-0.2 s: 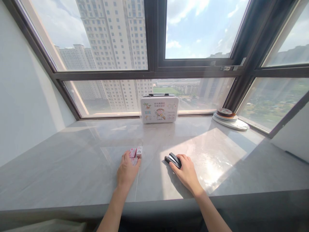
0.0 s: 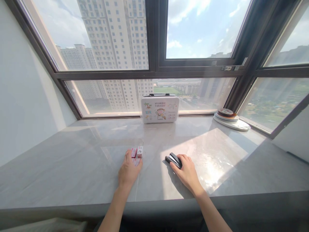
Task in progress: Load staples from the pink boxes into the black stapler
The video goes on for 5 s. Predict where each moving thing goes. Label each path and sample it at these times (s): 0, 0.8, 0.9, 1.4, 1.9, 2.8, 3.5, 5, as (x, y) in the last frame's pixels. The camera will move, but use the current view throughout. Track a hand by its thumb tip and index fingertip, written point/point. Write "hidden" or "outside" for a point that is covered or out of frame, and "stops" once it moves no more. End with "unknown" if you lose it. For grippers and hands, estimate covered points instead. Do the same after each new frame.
pink staple box: (134, 153) hidden hidden hidden hidden hidden (129, 152) (122, 155)
small white printed box: (140, 151) (140, 150) (140, 151) (140, 150) (141, 152) (143, 152) (134, 153) (128, 154)
left hand: (139, 160)/(132, 149) (142, 156)/(135, 149) (143, 155)/(135, 149) (141, 154)/(139, 151) (142, 156)/(136, 148) (141, 159)/(141, 148) (134, 158)/(133, 151) (146, 163)/(147, 160)

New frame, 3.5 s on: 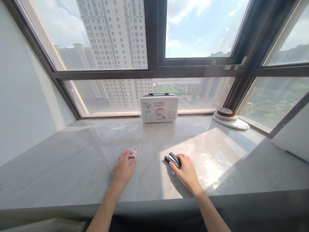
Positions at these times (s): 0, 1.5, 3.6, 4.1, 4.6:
black stapler: (173, 160) (171, 164) (132, 160) stops
pink staple box: (127, 152) (120, 155) stops
left hand: (133, 158)/(132, 151) (145, 163)/(146, 160) unknown
right hand: (173, 162)/(174, 159) (170, 167)/(169, 157) (161, 158)/(160, 152) (178, 162)/(176, 152) (173, 164)/(172, 154)

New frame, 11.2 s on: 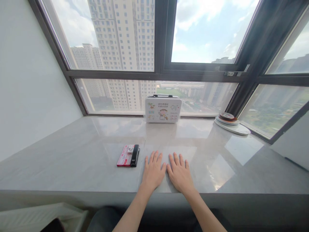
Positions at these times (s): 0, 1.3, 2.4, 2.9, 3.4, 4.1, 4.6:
black stapler: (135, 155) (146, 154) (159, 151) (168, 153) stops
pink staple box: (127, 160) (127, 160) (127, 160) (127, 160) (157, 171) (163, 167) (165, 167)
left hand: (165, 164)/(163, 154) (148, 179)/(153, 177) (158, 168)/(158, 157) (147, 163)/(143, 153) (155, 172)/(158, 166) (160, 171)/(161, 160) (160, 171)/(161, 160)
right hand: (170, 166)/(170, 155) (145, 155)/(144, 147) (159, 146)/(160, 147) (194, 152)/(189, 151) (171, 165)/(171, 171) (169, 166)/(167, 167) (172, 163)/(172, 165)

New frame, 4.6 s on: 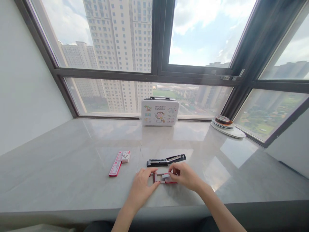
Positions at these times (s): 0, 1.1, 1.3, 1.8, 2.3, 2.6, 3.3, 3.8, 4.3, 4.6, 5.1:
black stapler: (166, 161) (166, 163) (166, 164) (166, 163) (164, 164) (158, 165) (172, 161) (168, 170) stops
pink staple box: (163, 177) (164, 180) (164, 180) (164, 180) (164, 180) (164, 180) (154, 175) (161, 177) (163, 179) stops
pink staple box: (115, 169) (115, 169) (115, 169) (115, 169) (115, 169) (115, 169) (115, 169) (115, 169) (115, 169) (115, 170) (145, 179)
left hand: (157, 183)/(158, 170) (156, 170)/(155, 166) (156, 171)/(155, 167) (156, 171)/(154, 167) (156, 171)/(154, 167) (156, 172)/(153, 169) (154, 185)/(163, 169) (159, 190)/(160, 164) (152, 178)/(150, 162) (117, 174)/(112, 163) (145, 188)/(147, 172)
right hand: (171, 174)/(170, 175) (159, 165)/(157, 164) (157, 166)/(156, 165) (161, 170)/(160, 167) (170, 157)/(169, 156) (161, 166)/(162, 164) (172, 160)/(171, 160) (168, 170)/(164, 169) (173, 167)/(172, 163) (173, 167)/(172, 165) (169, 172)/(169, 167)

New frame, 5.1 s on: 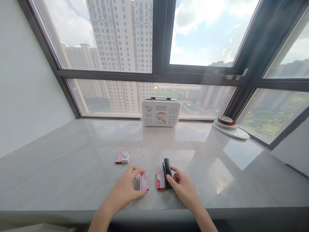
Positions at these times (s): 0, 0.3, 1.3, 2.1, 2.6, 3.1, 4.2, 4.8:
black stapler: (167, 173) (167, 172) (168, 172) (167, 172) (168, 172) (168, 173) (213, 167) (219, 167)
pink staple box: (161, 180) (161, 180) (161, 180) (161, 180) (161, 180) (163, 187) (205, 177) (212, 176)
pink staple box: (144, 181) (161, 178) (162, 181) (162, 181) (162, 181) (162, 185) (206, 174) (213, 174)
pink staple box: (119, 158) (119, 158) (122, 178) (162, 177) (161, 176) (161, 177) (208, 170) (215, 171)
small white printed box: (126, 157) (126, 157) (126, 157) (126, 157) (128, 156) (154, 162) (201, 159) (207, 159)
left hand: (144, 190)/(146, 174) (161, 188)/(164, 171) (120, 184)/(120, 181) (163, 188)/(164, 170) (129, 155)/(127, 158) (154, 158)/(150, 170) (202, 160)/(198, 171) (196, 155)/(193, 162)
right hand: (168, 174)/(169, 168) (168, 175)/(167, 171) (169, 175)/(169, 167) (168, 175)/(167, 168) (170, 187)/(175, 169) (166, 192)/(165, 175) (212, 182)/(209, 176) (228, 184)/(226, 179)

